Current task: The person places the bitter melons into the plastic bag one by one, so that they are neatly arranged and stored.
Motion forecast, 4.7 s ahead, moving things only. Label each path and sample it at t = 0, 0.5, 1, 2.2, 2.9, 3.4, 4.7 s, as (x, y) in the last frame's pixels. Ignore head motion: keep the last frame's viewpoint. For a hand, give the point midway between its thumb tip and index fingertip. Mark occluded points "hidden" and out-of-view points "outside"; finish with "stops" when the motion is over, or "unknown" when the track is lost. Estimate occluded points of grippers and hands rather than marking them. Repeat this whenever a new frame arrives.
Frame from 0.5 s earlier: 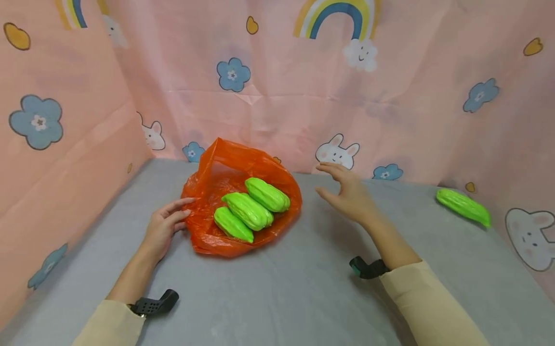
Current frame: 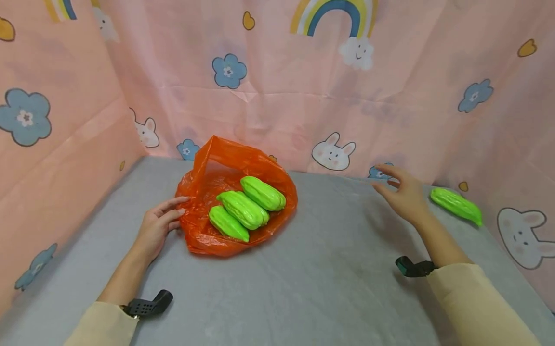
green bitter melon: (456, 206) (456, 206) (456, 206) (456, 209) (454, 209) (440, 196) (342, 171)
right hand: (378, 175) (410, 186) (433, 191) (458, 197) (454, 202) (437, 190) (345, 166)

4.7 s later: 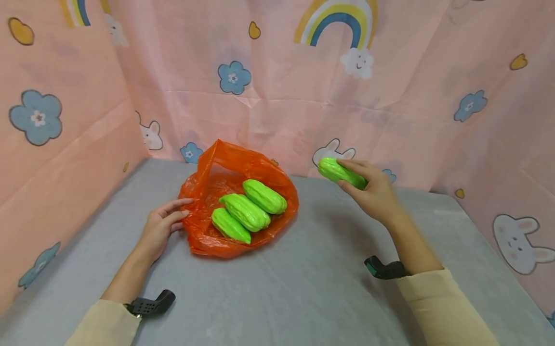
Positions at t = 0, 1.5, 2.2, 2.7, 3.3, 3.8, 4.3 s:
green bitter melon: (343, 174) (262, 177) (257, 189) (256, 193) (256, 193) (259, 197) (259, 197)
right hand: (346, 171) (265, 174) (257, 186) (254, 188) (255, 185) (271, 171) (294, 183)

